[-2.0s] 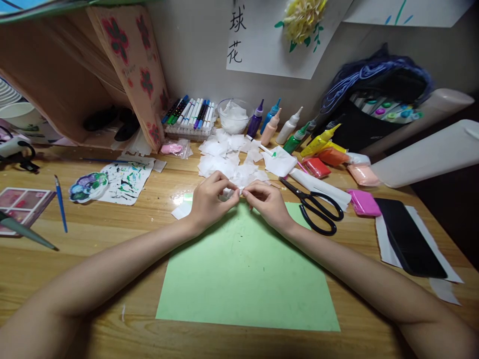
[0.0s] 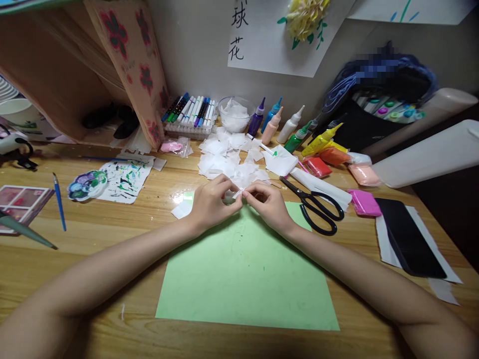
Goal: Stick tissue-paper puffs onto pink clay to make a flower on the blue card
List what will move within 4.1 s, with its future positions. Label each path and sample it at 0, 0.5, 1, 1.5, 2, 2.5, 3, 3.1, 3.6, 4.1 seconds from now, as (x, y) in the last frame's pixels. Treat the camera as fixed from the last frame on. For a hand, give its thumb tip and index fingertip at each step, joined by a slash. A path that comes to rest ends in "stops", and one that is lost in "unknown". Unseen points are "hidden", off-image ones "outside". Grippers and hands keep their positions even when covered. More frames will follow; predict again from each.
left hand: (241, 196)/(238, 194) (230, 180)/(229, 186) (213, 168)/(211, 162) (239, 190)/(237, 191) (240, 190)/(237, 192) (240, 190)/(237, 193) (240, 192)/(237, 196) (239, 190)/(236, 195) (240, 193)/(237, 196) (234, 188)/(232, 191)

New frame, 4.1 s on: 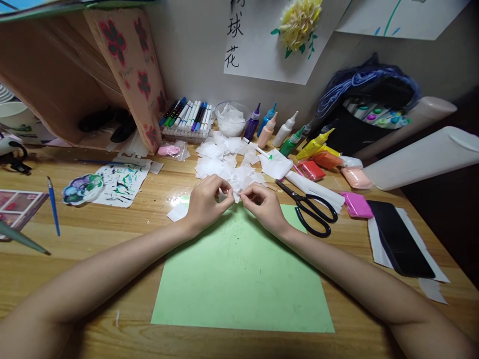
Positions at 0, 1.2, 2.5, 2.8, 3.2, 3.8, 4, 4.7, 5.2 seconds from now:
white tissue square: (237, 195) (251, 180) (236, 191) (237, 191) (237, 191) (237, 194) (238, 192) (238, 191) (240, 188)
left hand: (230, 191)/(228, 194) (214, 175)/(214, 180) (234, 194)/(230, 200) (235, 194)/(234, 197) (236, 194)/(234, 198) (235, 195)/(233, 198) (232, 190)/(231, 194) (232, 191)/(230, 195) (224, 184)/(223, 188)
right hand: (241, 197)/(242, 201) (252, 186)/(254, 191) (238, 195)/(238, 197) (238, 195)/(239, 197) (237, 195)/(239, 197) (239, 195)/(241, 198) (242, 192)/(245, 197) (243, 190)/(245, 195) (249, 186)/(253, 192)

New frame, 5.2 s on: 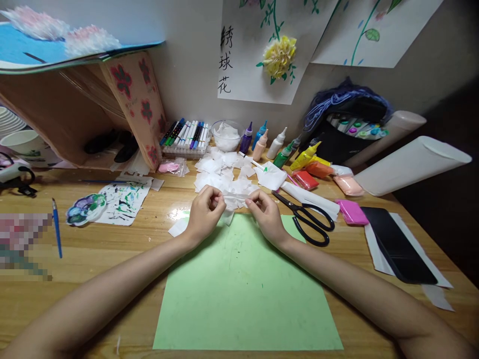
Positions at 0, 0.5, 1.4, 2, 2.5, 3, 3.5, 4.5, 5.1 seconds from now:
white tissue square: hidden hidden (180, 246) (222, 219) (239, 211) (236, 209) stops
left hand: (223, 198)/(222, 202) (210, 186)/(204, 174) (160, 159)/(157, 151) (215, 183)/(220, 205) (234, 208)/(230, 212) (234, 209)/(228, 217) (232, 214)/(230, 214) (232, 215)/(228, 218) (223, 205)/(222, 210)
right hand: (246, 199)/(251, 205) (239, 204)/(234, 196) (186, 240)/(186, 243) (230, 218)/(230, 220) (240, 209)/(238, 217) (241, 204)/(242, 213) (236, 211)/(232, 218) (236, 215)/(233, 217) (238, 208)/(240, 215)

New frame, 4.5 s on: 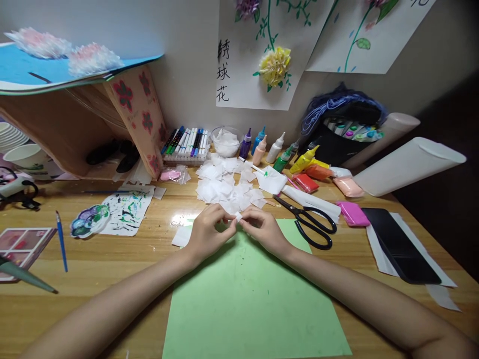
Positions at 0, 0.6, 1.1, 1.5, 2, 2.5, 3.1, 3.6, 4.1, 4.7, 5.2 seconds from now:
left hand: (235, 222)/(231, 225) (226, 212)/(225, 218) (234, 219)/(234, 217) (232, 219)/(231, 223) (233, 219)/(229, 225) (234, 218)/(233, 223) (235, 222)/(232, 226) (237, 225)/(235, 219) (237, 224)/(234, 220) (225, 210)/(224, 213) (214, 202)/(210, 191)
right hand: (239, 222)/(237, 224) (241, 215)/(243, 221) (239, 217)/(236, 223) (238, 221)/(235, 224) (237, 220)/(236, 226) (239, 220)/(237, 224) (238, 220)/(237, 226) (238, 219)/(236, 225) (239, 218)/(237, 224) (241, 213)/(240, 221) (242, 212)/(241, 219)

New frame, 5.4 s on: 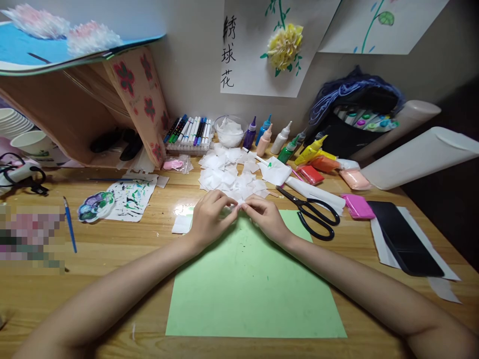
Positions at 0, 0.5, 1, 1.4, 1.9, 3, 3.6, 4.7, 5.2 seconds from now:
left hand: (237, 208)/(236, 206) (235, 208)/(231, 214) (235, 208)/(231, 214) (235, 208)/(231, 214) (236, 210)/(233, 213) (235, 209)/(231, 215) (238, 212)/(237, 213) (237, 212)/(236, 210) (234, 211)/(231, 214)

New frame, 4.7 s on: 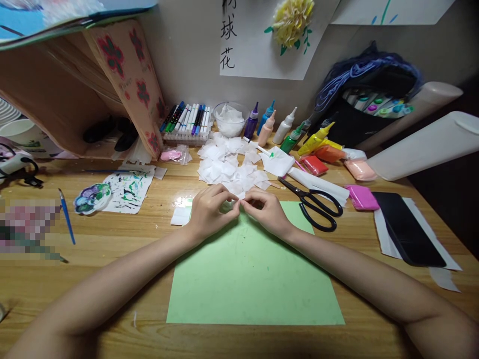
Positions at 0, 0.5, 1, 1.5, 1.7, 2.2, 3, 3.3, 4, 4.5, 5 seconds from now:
folded white tissue piece: (180, 215) (180, 215) (180, 215) (180, 215) (180, 215) (180, 215) (180, 215) (180, 215) (205, 218) (209, 214) (229, 213)
left hand: (237, 204)/(236, 201) (233, 202)/(231, 206) (235, 203)/(230, 208) (236, 202)/(232, 206) (237, 203)/(234, 205) (236, 204)/(232, 207) (219, 183)/(219, 187) (210, 173)/(211, 171) (199, 217)/(197, 222) (203, 217)/(204, 219) (229, 208)/(226, 217)
right hand: (241, 202)/(240, 208) (241, 204)/(241, 209) (240, 203)/(242, 204) (240, 202)/(243, 203) (240, 202)/(242, 202) (240, 203)/(243, 205) (248, 199)/(253, 201) (249, 189)/(247, 192) (236, 209)/(225, 206) (239, 209)/(229, 209) (235, 212)/(236, 216)

